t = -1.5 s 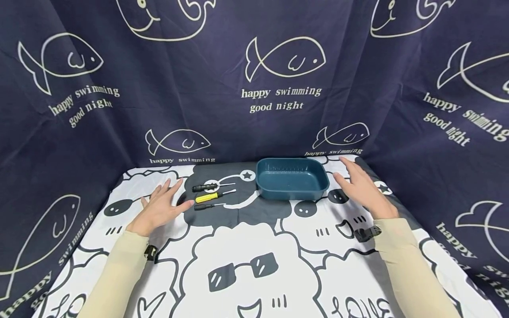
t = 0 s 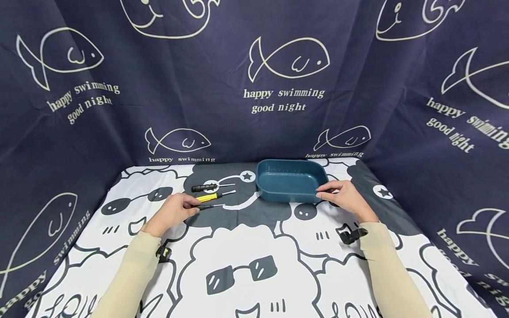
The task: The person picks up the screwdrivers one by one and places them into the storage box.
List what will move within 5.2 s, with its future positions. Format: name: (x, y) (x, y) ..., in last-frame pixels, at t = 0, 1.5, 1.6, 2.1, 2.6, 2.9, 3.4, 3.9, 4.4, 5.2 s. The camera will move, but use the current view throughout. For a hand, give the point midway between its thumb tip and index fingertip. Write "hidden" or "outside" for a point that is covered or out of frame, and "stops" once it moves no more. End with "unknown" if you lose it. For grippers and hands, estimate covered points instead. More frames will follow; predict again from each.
slim black screwdriver: (206, 207) (206, 209) (206, 209) (208, 206) (215, 201) (222, 197) (234, 190) (248, 182) (265, 176) (284, 177)
left hand: (203, 208) (203, 211) (203, 211) (204, 208) (211, 203) (219, 198) (232, 192) (246, 184) (262, 179) (284, 179)

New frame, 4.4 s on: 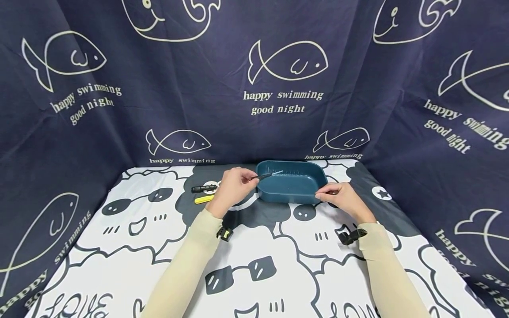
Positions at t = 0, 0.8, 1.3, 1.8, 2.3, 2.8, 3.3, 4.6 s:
slim black screwdriver: (264, 176) (283, 177) (292, 178) (296, 181) (296, 183) (303, 186) (312, 189) (312, 189)
left hand: (262, 180) (283, 179) (291, 180) (294, 182) (293, 184) (292, 185) (292, 183) (240, 174)

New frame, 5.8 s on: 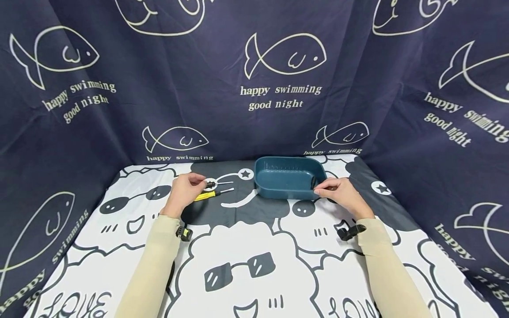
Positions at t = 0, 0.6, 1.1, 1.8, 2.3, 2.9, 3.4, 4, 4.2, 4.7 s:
yellow-handled screwdriver: (211, 194) (211, 194) (211, 194) (209, 195) (209, 195) (210, 194) (210, 193) (210, 188) (212, 185) (215, 181)
left hand: (209, 180) (206, 190) (206, 192) (204, 197) (204, 198) (204, 197) (204, 195) (206, 189) (207, 187) (210, 184)

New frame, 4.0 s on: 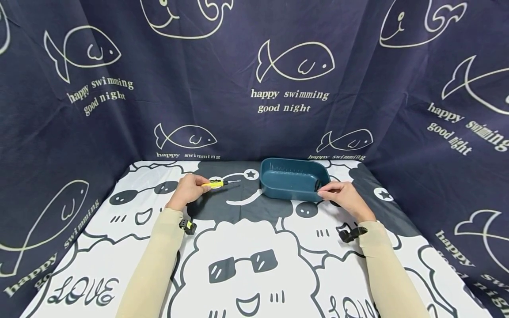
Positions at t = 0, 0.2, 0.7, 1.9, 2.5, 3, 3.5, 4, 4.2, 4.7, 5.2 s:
yellow-handled screwdriver: (218, 185) (220, 182) (223, 178) (233, 172) (249, 170) (257, 170) (271, 169) (283, 168) (288, 169) (290, 171) (291, 173)
left hand: (213, 186) (215, 184) (218, 181) (229, 174) (246, 172) (253, 172) (267, 171) (280, 169) (283, 170) (287, 171) (289, 174)

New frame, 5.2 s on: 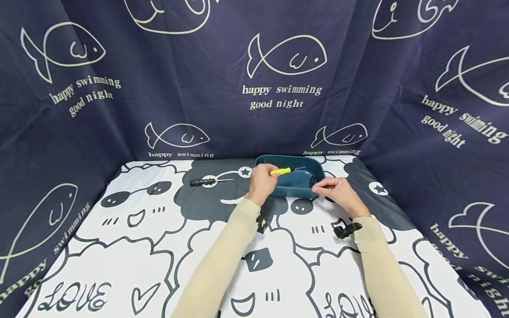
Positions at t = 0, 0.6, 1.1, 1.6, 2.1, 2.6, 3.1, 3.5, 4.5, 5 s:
left hand: (283, 171) (286, 173) (287, 174) (287, 173) (283, 169) (269, 165) (247, 161) (230, 159) (203, 167) (200, 173)

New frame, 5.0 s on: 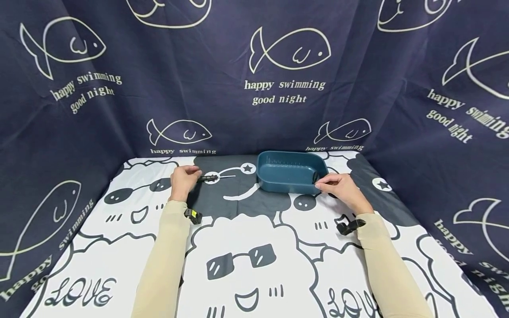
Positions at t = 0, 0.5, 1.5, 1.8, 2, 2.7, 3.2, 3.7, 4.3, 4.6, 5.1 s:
thick black screwdriver: (210, 178) (211, 180) (211, 179) (211, 179) (212, 179) (214, 173) (217, 166) (224, 162) (237, 161) (245, 163) (255, 158)
left hand: (203, 170) (206, 176) (207, 180) (207, 180) (207, 179) (209, 173) (212, 166) (220, 163) (233, 161) (240, 162) (250, 159)

